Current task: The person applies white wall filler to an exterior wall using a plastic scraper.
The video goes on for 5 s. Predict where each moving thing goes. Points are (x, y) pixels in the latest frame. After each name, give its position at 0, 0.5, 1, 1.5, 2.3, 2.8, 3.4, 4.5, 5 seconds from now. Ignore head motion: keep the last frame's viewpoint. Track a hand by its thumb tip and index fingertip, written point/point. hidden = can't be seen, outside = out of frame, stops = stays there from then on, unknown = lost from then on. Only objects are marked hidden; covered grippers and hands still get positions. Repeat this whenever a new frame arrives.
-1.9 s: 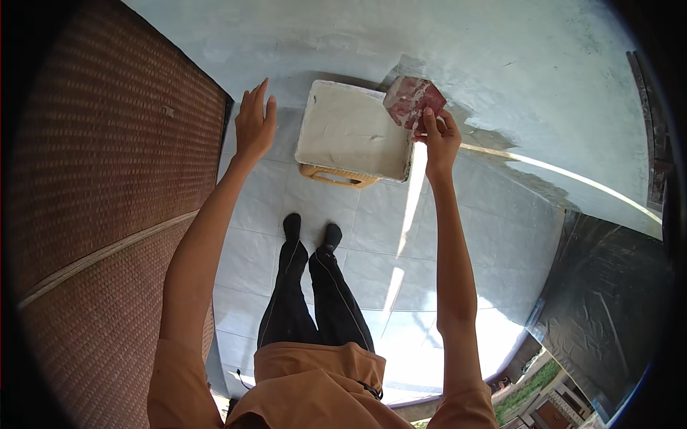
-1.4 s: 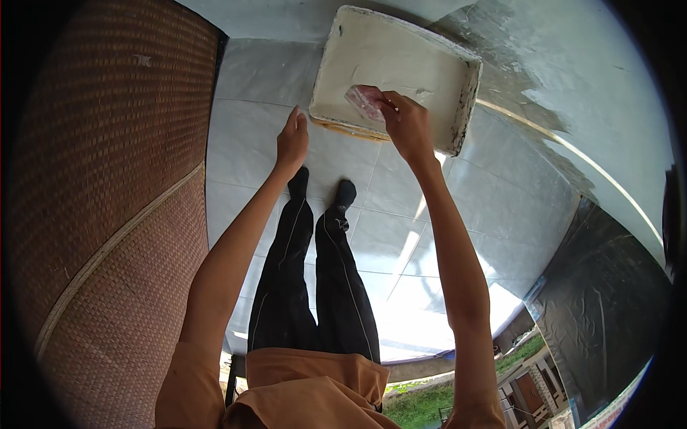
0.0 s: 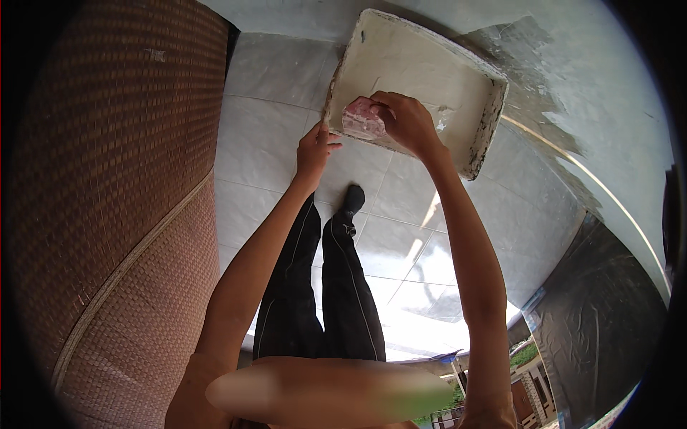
red plastic scraper: (364, 118) (402, 102) (565, 37) hidden hidden hidden hidden hidden hidden
left hand: (326, 122)/(330, 119) (318, 112)/(308, 93) outside unknown
right hand: (377, 108)/(372, 102) (423, 96)/(413, 99) (607, 63)/(577, 59) unknown

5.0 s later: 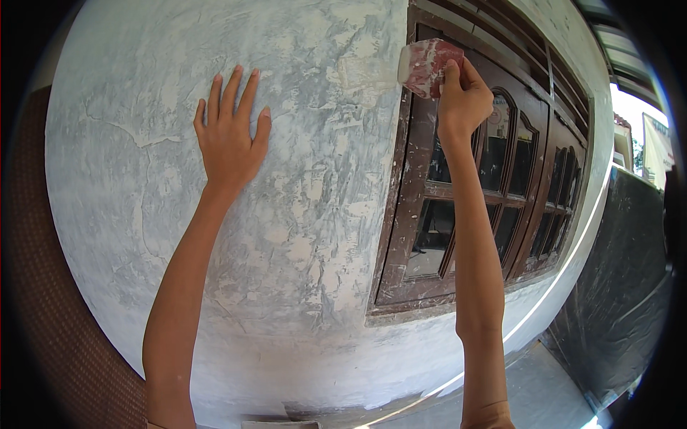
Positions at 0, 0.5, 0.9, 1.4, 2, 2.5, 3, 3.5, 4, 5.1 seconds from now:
red plastic scraper: (430, 68) (429, 81) (424, 84) (390, 80) (436, 97) (445, 89) (397, 83) (379, 84) (400, 83) (445, 70)
right hand: (445, 62)/(447, 54) (452, 78)/(454, 72) (447, 83)/(450, 76) (421, 74)/(425, 67) (450, 94)/(452, 89) (458, 88)/(457, 83) (428, 80)/(431, 74) (415, 77)/(419, 72) (431, 79)/(434, 75) (459, 68)/(459, 65)

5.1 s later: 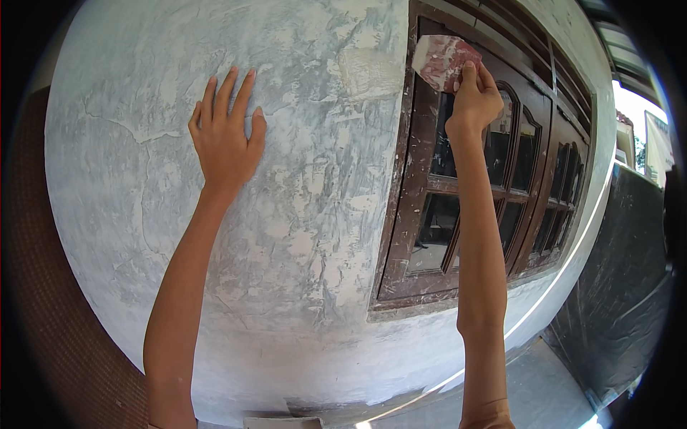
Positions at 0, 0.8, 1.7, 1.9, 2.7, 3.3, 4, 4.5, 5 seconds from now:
red plastic scraper: (445, 62) (431, 67) (416, 91) (445, 87) (378, 52) (433, 58) (388, 70) (384, 81) (409, 92)
right hand: (460, 60)/(460, 57) (448, 62)/(449, 60) (439, 88)/(439, 83) (462, 85)/(461, 80) (406, 40)/(406, 35) (450, 50)/(451, 47) (426, 59)/(425, 54) (413, 73)/(415, 67) (430, 88)/(431, 85)

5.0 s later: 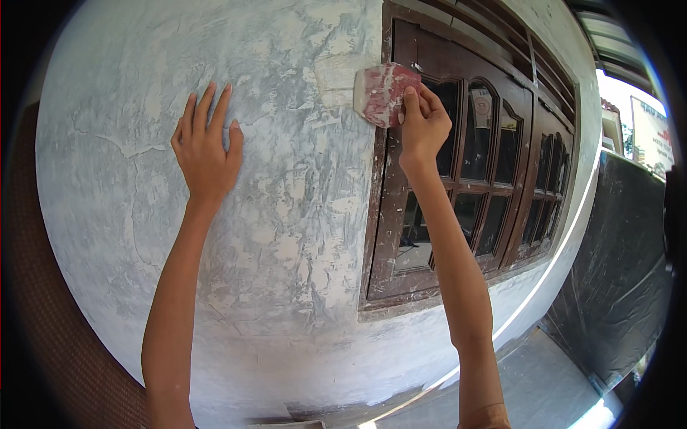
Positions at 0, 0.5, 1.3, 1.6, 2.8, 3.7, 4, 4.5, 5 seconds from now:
red plastic scraper: (386, 94) (421, 103) (444, 108) (380, 95) (407, 82) (353, 91) (428, 102) (396, 104) (373, 109)
right hand: (406, 89)/(408, 86) (437, 100)/(437, 98) (457, 107)/(459, 105) (405, 87)/(405, 83) (428, 80)/(429, 78) (384, 78)/(388, 72) (445, 98)/(446, 94) (422, 96)/(423, 92) (402, 99)/(404, 93)

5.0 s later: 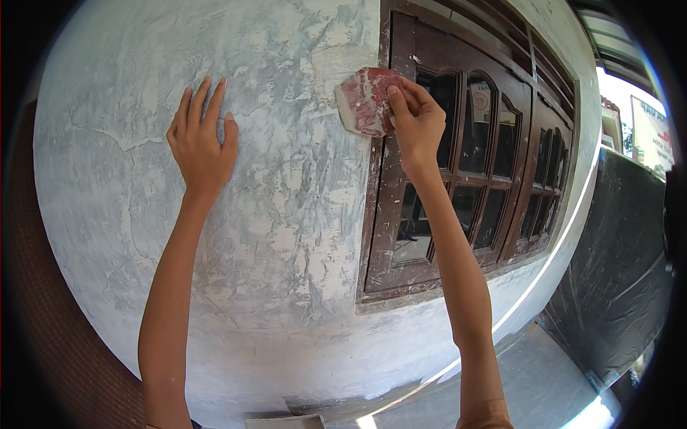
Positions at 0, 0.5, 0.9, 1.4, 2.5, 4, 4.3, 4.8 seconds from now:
red plastic scraper: (369, 101) (356, 73) (406, 74) (408, 60) (345, 73) (385, 74) (409, 74) (385, 68)
right hand: (398, 90)/(401, 85) (385, 61)/(387, 57) (430, 71)/(431, 68) (426, 55)/(427, 54) (376, 63)/(380, 61) (411, 69)/(412, 66) (428, 69)/(428, 67) (409, 64)/(411, 61)

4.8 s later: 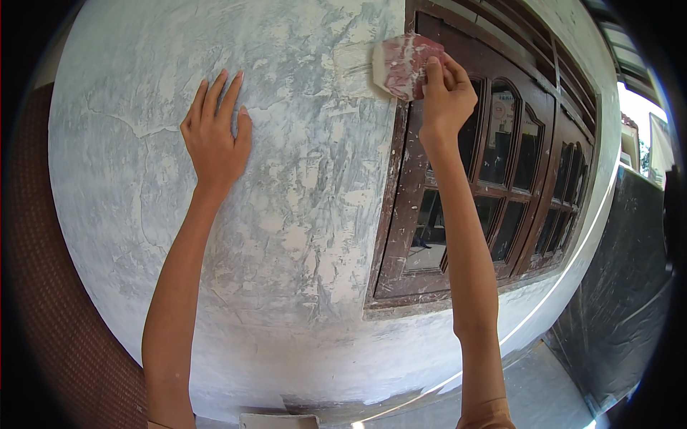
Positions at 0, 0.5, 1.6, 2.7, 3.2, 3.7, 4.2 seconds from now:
red plastic scraper: (408, 66) (425, 76) (344, 212) outside outside outside outside
left hand: (238, 110)/(241, 76) (235, 111)/(237, 76) (186, 234)/(179, 202) outside stops
right hand: (433, 63)/(435, 60) (449, 70)/(450, 67) (363, 203)/(375, 191) outside outside outside outside

